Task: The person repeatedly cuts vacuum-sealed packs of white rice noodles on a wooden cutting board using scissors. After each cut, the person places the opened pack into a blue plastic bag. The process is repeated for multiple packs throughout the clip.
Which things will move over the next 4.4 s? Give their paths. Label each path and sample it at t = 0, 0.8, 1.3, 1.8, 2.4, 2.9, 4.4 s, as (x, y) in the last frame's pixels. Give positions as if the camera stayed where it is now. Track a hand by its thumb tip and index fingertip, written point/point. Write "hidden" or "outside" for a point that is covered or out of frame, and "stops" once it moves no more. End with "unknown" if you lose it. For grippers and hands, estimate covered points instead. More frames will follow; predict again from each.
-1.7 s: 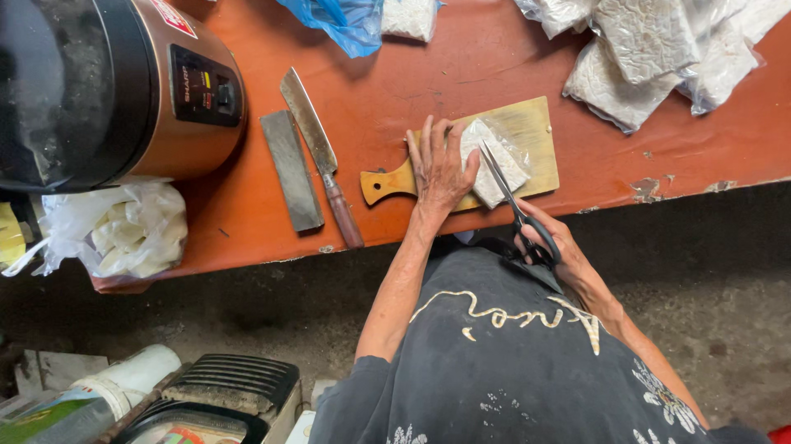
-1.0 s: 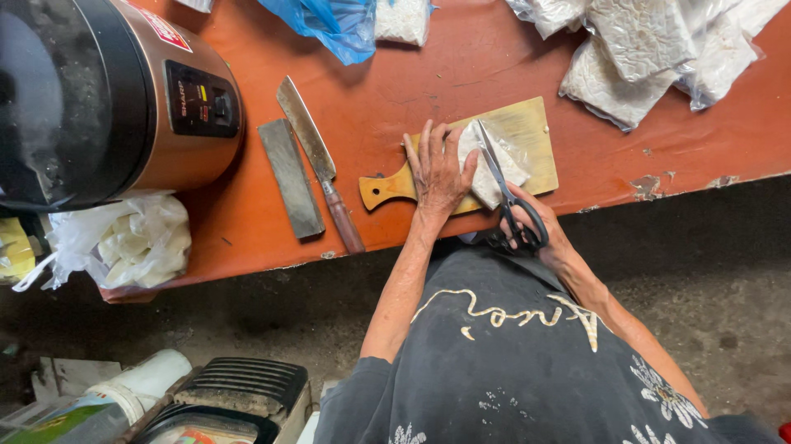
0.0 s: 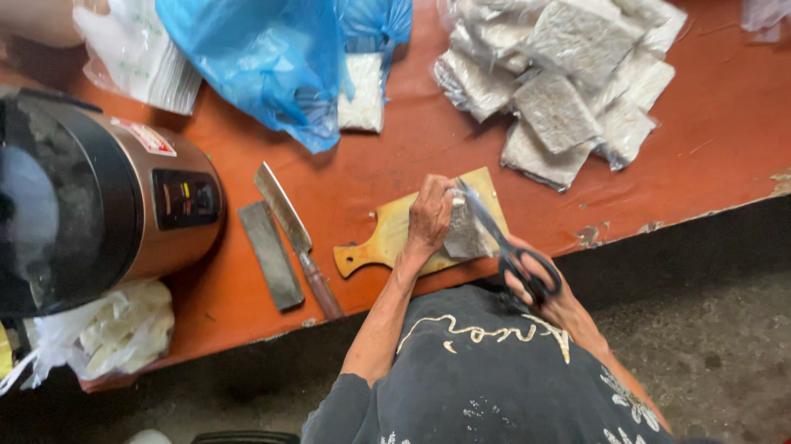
black-handled scissors: (507, 250) (599, 209) (524, 214) (514, 234) (526, 239) (509, 288) (501, 258)
white plastic-wrapped pack: (465, 226) outside outside stops
white plastic-wrapped pack: (361, 92) (361, 92) (360, 82) (371, 85) (360, 135) (453, 215) (452, 213)
left hand: (449, 192)/(451, 186) (501, 13)/outside (371, 100)/(348, 61) (395, 78)/(361, 42) (334, 120)/(351, 97) (438, 213)/(420, 186) (439, 224)/(422, 197)
right hand: (527, 254)/(512, 242) (618, 223)/(596, 233) (530, 226)/(520, 202) (525, 246)/(509, 223) (534, 253)/(519, 228) (511, 306)/(499, 276) (509, 269)/(496, 246)

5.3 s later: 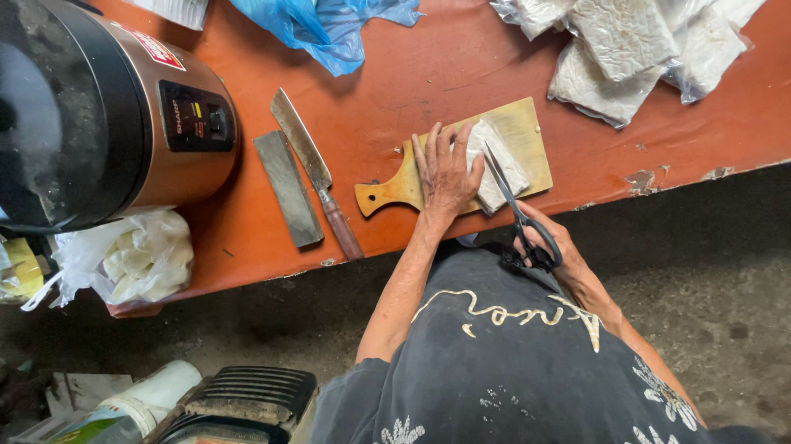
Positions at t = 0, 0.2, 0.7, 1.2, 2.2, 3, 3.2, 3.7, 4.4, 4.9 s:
black-handled scissors: (519, 216) (510, 191) (502, 158) (614, 173) (538, 119) (550, 136) (552, 140) (566, 154) (562, 161) (555, 176)
blue plastic bag: (321, 25) (321, 25) (321, 25) (321, 25) outside outside outside outside outside (333, 45)
white plastic-wrapped pack: (494, 166) (496, 162) (489, 153) (518, 66) outside stops
left hand: (479, 158)/(467, 125) (476, 148)/(468, 121) (468, 124)/(463, 110) (474, 35)/(479, 34) outside outside outside outside outside (398, 55)/(382, 12)
right hand: (528, 228)/(515, 203) (520, 200)/(508, 179) (516, 156)/(492, 146) (629, 191)/(612, 156) (535, 139)/(537, 102) (547, 156)/(552, 121) (549, 159)/(554, 124) (560, 170)/(569, 135) (555, 180)/(562, 145) (548, 196)/(557, 160)

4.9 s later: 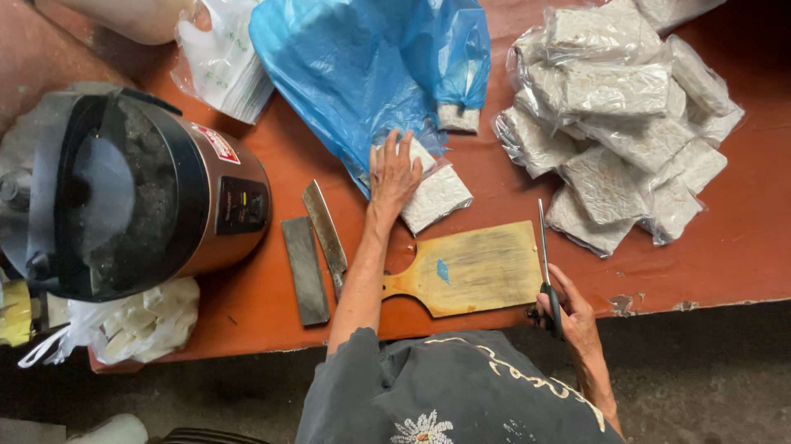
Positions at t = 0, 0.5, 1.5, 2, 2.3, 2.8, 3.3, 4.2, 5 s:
black-handled scissors: (546, 281) (519, 297) (534, 334) (521, 321) (494, 250) (534, 327) (519, 328) (500, 264) (498, 259)
white plastic-wrapped pack: (413, 158) (402, 165) (485, 245) (487, 245) (490, 240) (489, 249) (487, 254) (497, 264) (515, 253)
left hand: (418, 160)/(410, 127) (410, 155)/(406, 118) (476, 259)/(463, 231) (474, 258)/(464, 231) (475, 256)/(464, 229) (483, 268)/(470, 236) (478, 249)/(479, 217) (480, 255)/(471, 229) (480, 239)/(482, 233)
right hand: (539, 299)/(548, 267) (519, 313)/(519, 285) (538, 351)/(527, 320) (518, 337)/(513, 303) (497, 262)/(491, 240) (542, 339)/(527, 312) (530, 344)/(514, 315) (514, 268)/(498, 251) (515, 264)/(496, 270)

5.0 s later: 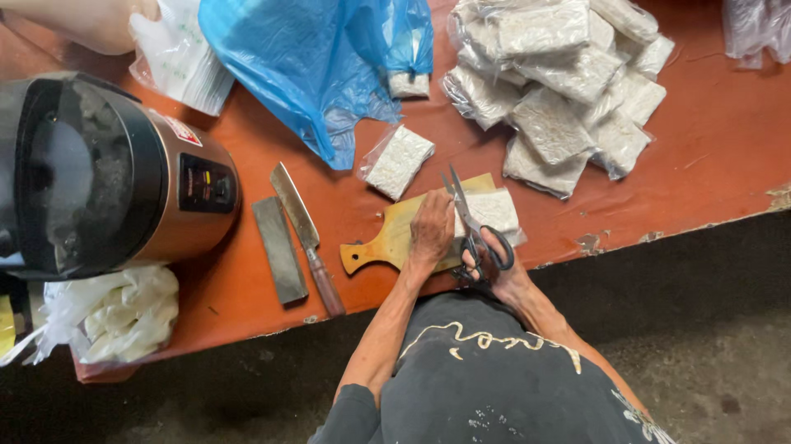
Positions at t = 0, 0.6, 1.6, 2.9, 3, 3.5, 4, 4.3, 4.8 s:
black-handled scissors: (471, 226) (603, 218) (534, 247) (489, 226) (485, 204) (520, 268) (505, 245) (495, 202) (581, 282)
white plastic-wrapped pack: (487, 217) (558, 38) (539, 33) hidden hidden hidden hidden hidden hidden
white plastic-wrapped pack: (409, 83) (409, 83) (430, 175) (480, 211) (479, 213) (476, 214) (488, 220) (481, 222) (524, 194)
left hand: (451, 207)/(451, 201) (491, 30)/(499, 7) (407, 184)/(419, 166) (463, 219)/(449, 193) (464, 219)/(450, 192) (466, 203)/(466, 175) (473, 216)/(459, 188) (473, 218)/(463, 192) (511, 146)/(518, 136)
right hand: (487, 227)/(472, 237) (636, 250)/(595, 232) (547, 257)/(524, 237) (488, 237)/(483, 217) (488, 217)/(481, 199) (527, 281)/(515, 260) (514, 255)/(503, 237) (506, 198)/(498, 208) (599, 295)/(580, 267)

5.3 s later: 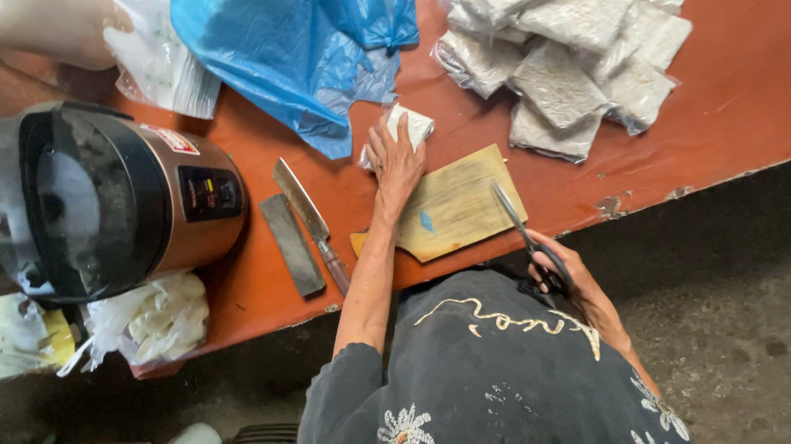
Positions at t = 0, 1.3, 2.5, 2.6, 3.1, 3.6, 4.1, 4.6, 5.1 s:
black-handled scissors: (531, 244) (545, 239) (499, 235) (475, 210) (523, 259) (512, 258) (467, 193) (572, 235) (692, 133)
white plastic-wrapped pack: (400, 133) (455, 204) (459, 206) (459, 204) (456, 206) (470, 207) (460, 202) (467, 205) (459, 204)
left hand: (424, 139)/(404, 106) (450, 232)/(462, 213) (451, 213)/(434, 190) (451, 212)/(434, 190) (450, 205)/(434, 173) (460, 205)/(439, 179) (458, 200)/(440, 177) (435, 179)/(433, 175) (436, 174)/(441, 173)
right hand: (535, 254)/(525, 233) (552, 255)/(542, 229) (504, 244)/(492, 218) (478, 220)/(469, 196) (536, 272)/(520, 248) (521, 269)/(509, 245) (485, 188)/(467, 191) (568, 255)/(577, 219) (684, 166)/(698, 153)

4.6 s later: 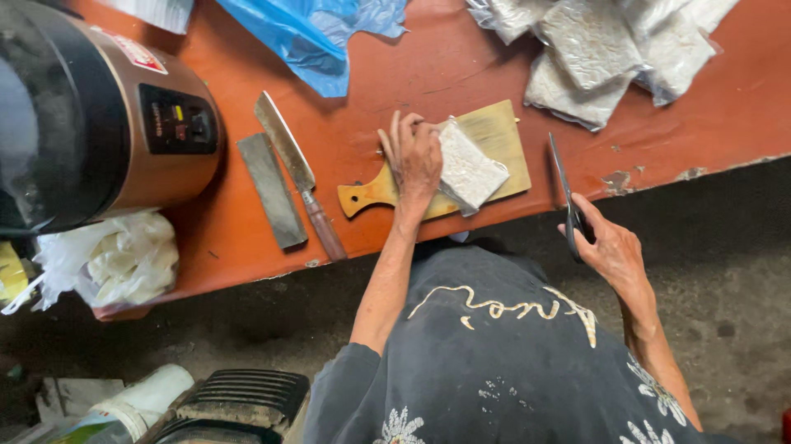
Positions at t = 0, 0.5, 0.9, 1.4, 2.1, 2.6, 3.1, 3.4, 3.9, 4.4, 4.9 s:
black-handled scissors: (571, 207) (715, 108) (721, 102) stops
white plastic-wrapped pack: (467, 165) (460, 160) (485, 137) (485, 158) (478, 154) (490, 171) (480, 163) (472, 168) (484, 179) (449, 173) (446, 167)
left hand: (434, 135)/(433, 130) (437, 127)/(443, 126) (474, 131)/(475, 123) (469, 161)/(469, 142) (464, 165)/(463, 140) (479, 175)/(484, 153) (480, 146)/(476, 122) (470, 146)/(468, 128) (478, 159)/(484, 147) (443, 165)/(431, 140) (404, 175)/(410, 154)
right hand: (561, 228)/(577, 192) (697, 145)/(716, 132) (494, 150)/(501, 123) (521, 145)/(514, 149) (510, 146)/(506, 148) (506, 158)/(500, 165) (506, 143)/(503, 152) (498, 146)/(491, 151) (500, 143)/(498, 146) (459, 154)/(462, 151) (461, 157)/(463, 152)

